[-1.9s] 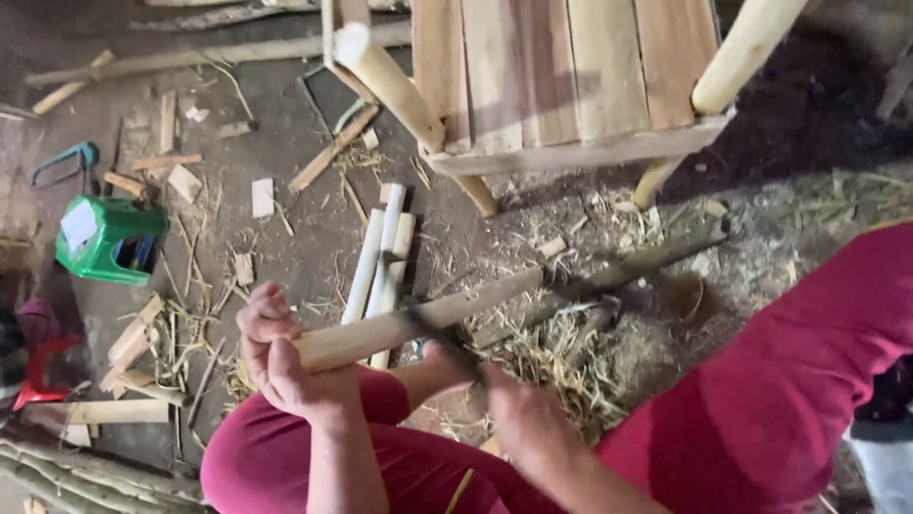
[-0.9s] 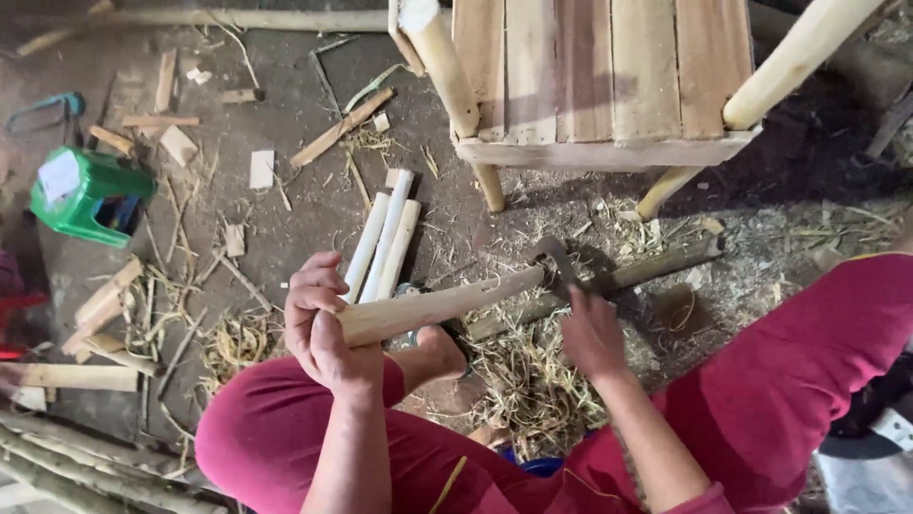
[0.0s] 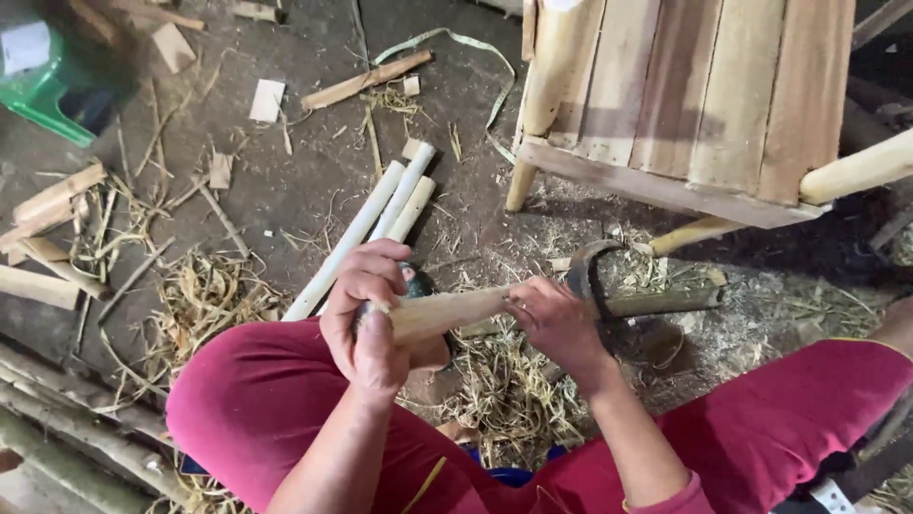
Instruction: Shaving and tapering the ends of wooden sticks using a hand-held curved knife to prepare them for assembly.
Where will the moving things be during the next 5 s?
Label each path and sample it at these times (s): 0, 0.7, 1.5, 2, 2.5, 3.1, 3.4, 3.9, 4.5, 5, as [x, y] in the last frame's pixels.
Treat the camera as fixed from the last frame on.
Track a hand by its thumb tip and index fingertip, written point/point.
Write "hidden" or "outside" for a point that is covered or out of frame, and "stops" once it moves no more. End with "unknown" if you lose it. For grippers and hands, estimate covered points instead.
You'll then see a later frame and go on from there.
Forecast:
long peeled wooden stick: [442, 311] [449, 320] [457, 330] [430, 293] [465, 290] [467, 302] [467, 294] [457, 278] [456, 273] [446, 273]
dark curved knife: [596, 307] [596, 307] [596, 307] [583, 316] [439, 337] [519, 325] [459, 334] [486, 303] [538, 315] [479, 302]
left hand: [382, 314]/[401, 307] [392, 327]/[408, 317] [403, 346]/[415, 340] [304, 274]/[311, 251] [361, 284]/[356, 276] [367, 292]/[365, 286] [364, 284]/[350, 274] [425, 244]/[415, 243] [440, 256]/[418, 244] [430, 265]/[424, 250]
right hand: [490, 305]/[493, 294] [512, 303]/[509, 301] [505, 288]/[504, 288] [571, 350]/[579, 323] [484, 407]/[478, 368] [536, 399]/[529, 340] [500, 394]/[497, 366] [505, 358]/[500, 340] [532, 367]/[527, 358] [486, 371]/[492, 324]

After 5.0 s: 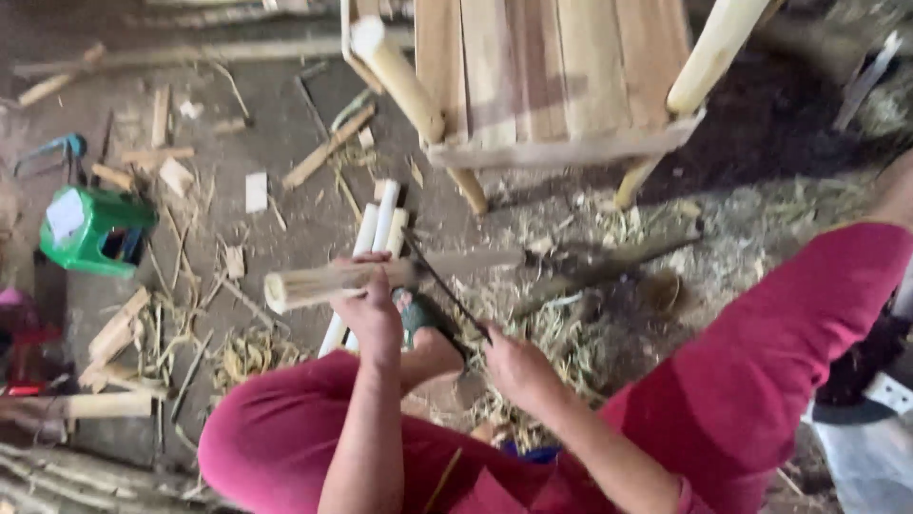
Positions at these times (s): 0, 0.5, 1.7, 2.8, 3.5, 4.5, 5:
long peeled wooden stick: [397, 274] [373, 289] [267, 367] [277, 480] [426, 471] [419, 295] [400, 311]
dark curved knife: [449, 293] [437, 317] [421, 342] [518, 442] [500, 472] [497, 332] [522, 330]
left hand: [380, 272]/[371, 261] [340, 270]/[339, 273] [134, 446]/[180, 370] outside/[131, 510] [468, 430]/[493, 426] [463, 282]/[463, 279] [456, 294]/[460, 286]
right hand: [491, 354]/[484, 311] [484, 369]/[476, 347] [497, 398]/[474, 370] [572, 457]/[515, 395] [545, 469]/[528, 453] [530, 355]/[519, 355] [552, 353]/[532, 341]

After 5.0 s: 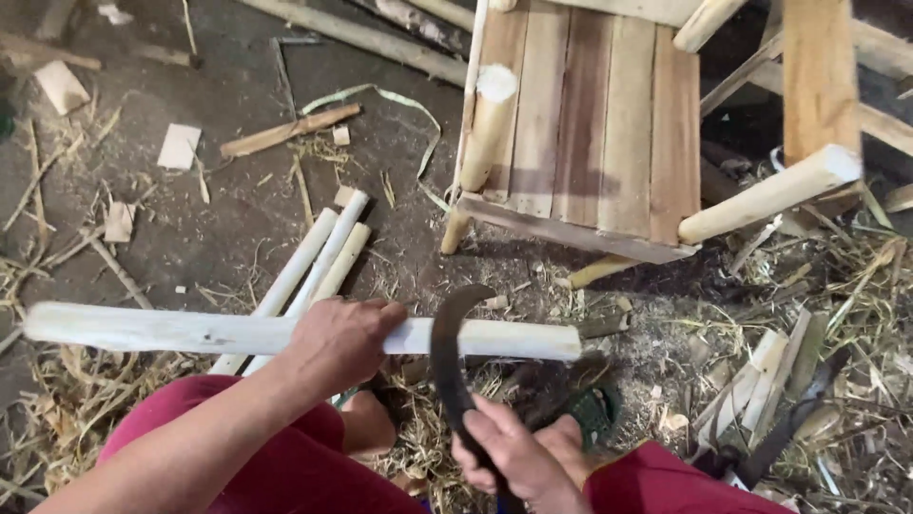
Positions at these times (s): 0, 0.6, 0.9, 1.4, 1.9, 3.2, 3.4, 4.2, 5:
long peeled wooden stick: [307, 336] [294, 336] [289, 328] [286, 345] [321, 358] [281, 364] [258, 347] [258, 344] [268, 357]
dark curved knife: [454, 388] [583, 387] [494, 397] [507, 392] [434, 405] [519, 387] [615, 391] [560, 395] [532, 388]
left hand: [379, 331]/[387, 324] [354, 329]/[370, 329] [359, 316]/[372, 316] [352, 332]/[378, 320] [357, 383]/[395, 351] [360, 384]/[395, 353] [321, 344]/[353, 334] [335, 363]/[375, 329] [333, 387]/[376, 344]
right hand: [470, 414]/[446, 396] [589, 393]/[579, 406] [510, 426]/[480, 398] [517, 410]/[502, 409] [451, 437]/[433, 428] [529, 405]/[505, 386] [615, 379]/[601, 366] [581, 420]/[575, 339] [522, 417]/[548, 366]

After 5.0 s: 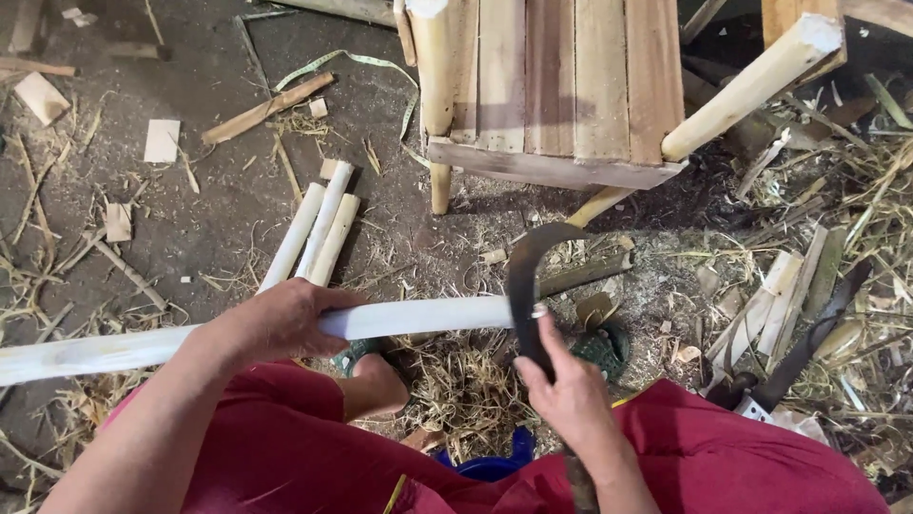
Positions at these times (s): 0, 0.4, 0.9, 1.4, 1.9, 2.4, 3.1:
long peeled wooden stick: [264, 334] [288, 328] [271, 324] [320, 314] [271, 319] [264, 328] [455, 311]
dark curved knife: [529, 331] [488, 351] [543, 328] [429, 358] [539, 329] [523, 326] [593, 345]
left hand: [332, 355]/[370, 310] [351, 338]/[368, 322] [332, 334]/[350, 314] [388, 333]/[396, 312] [354, 326]/[367, 294] [349, 346]/[362, 318] [479, 339]/[494, 282]
right hand: [522, 360]/[542, 308] [502, 385]/[477, 361] [550, 344]/[528, 320] [446, 384]/[431, 382] [549, 354]/[528, 351] [536, 342]/[513, 317] [600, 353]/[596, 287]

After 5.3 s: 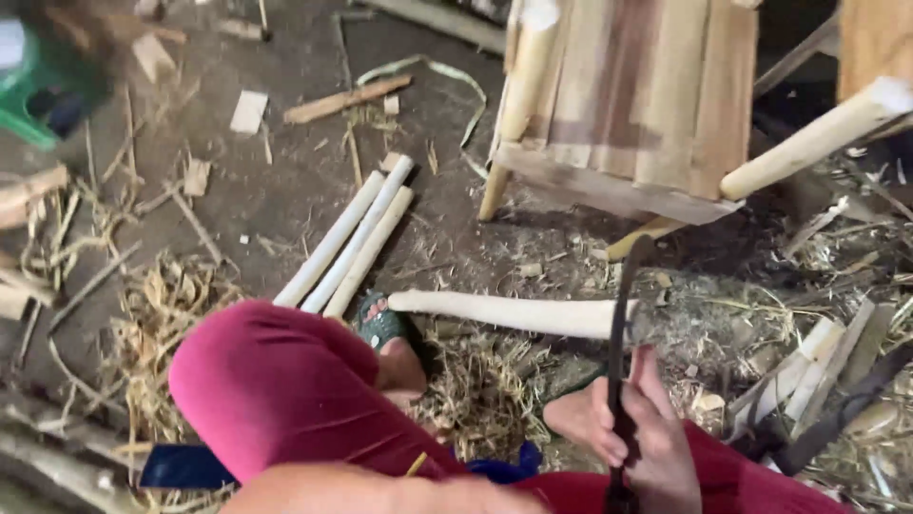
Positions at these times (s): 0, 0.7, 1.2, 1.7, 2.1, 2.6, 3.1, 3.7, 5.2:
long peeled wooden stick: [514, 313] [427, 293] [381, 304] [370, 293] [376, 293] [360, 295] [345, 288] [441, 267] [420, 205]
dark curved knife: [616, 357] [580, 361] [503, 359] [491, 358] [599, 349] [481, 356] [545, 342] [592, 339] [529, 316]
left hand: outside [497, 340]/[513, 324] [474, 353]/[491, 341] [459, 342]/[466, 337] [442, 343]/[466, 332] [450, 349]/[454, 340] [452, 329]/[469, 309] [453, 297]/[470, 269] [549, 260]/[535, 272]
right hand: [622, 383]/[623, 317] [593, 387]/[573, 367] [526, 395]/[503, 379] [513, 392]/[493, 382] [608, 378]/[587, 368] [501, 375]/[486, 377] [557, 353]/[528, 338] [587, 359]/[579, 360] [526, 349]/[518, 339]

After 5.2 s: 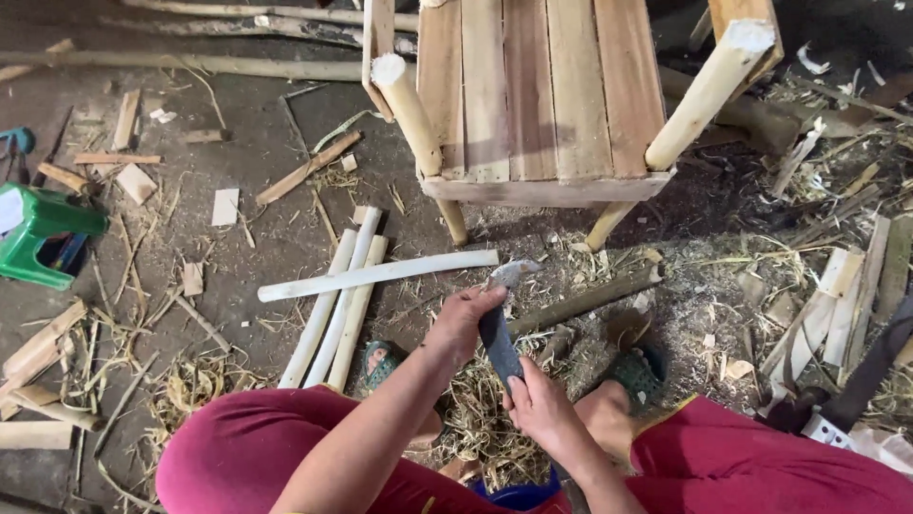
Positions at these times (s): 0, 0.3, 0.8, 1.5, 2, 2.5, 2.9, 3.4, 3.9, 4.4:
long peeled wooden stick: [379, 273] [379, 273] [379, 273] [373, 282] [384, 456] [422, 430] [469, 398] [487, 382] [515, 383] [502, 388]
dark curved knife: [502, 350] [507, 335] [520, 348] [499, 354] [542, 380] [521, 372] [481, 399] [462, 413] [463, 428] [412, 438]
left hand: [500, 292]/[492, 307] [525, 339]/[529, 321] [387, 293]/[396, 293] [383, 271]/[383, 269] [291, 389]/[271, 344] [379, 389]/[368, 340] [337, 388]/[348, 376] [348, 396]/[354, 400] [370, 427]/[377, 412] [364, 424]/[380, 423]
right hand: [512, 382]/[505, 373] [519, 375]/[512, 370] [531, 378]/[520, 373] [513, 381]/[500, 374] [565, 406]/[536, 346] [519, 423]/[515, 374] [503, 441]/[489, 390] [483, 467]/[475, 418] [488, 470]/[479, 441] [481, 497]/[465, 473]

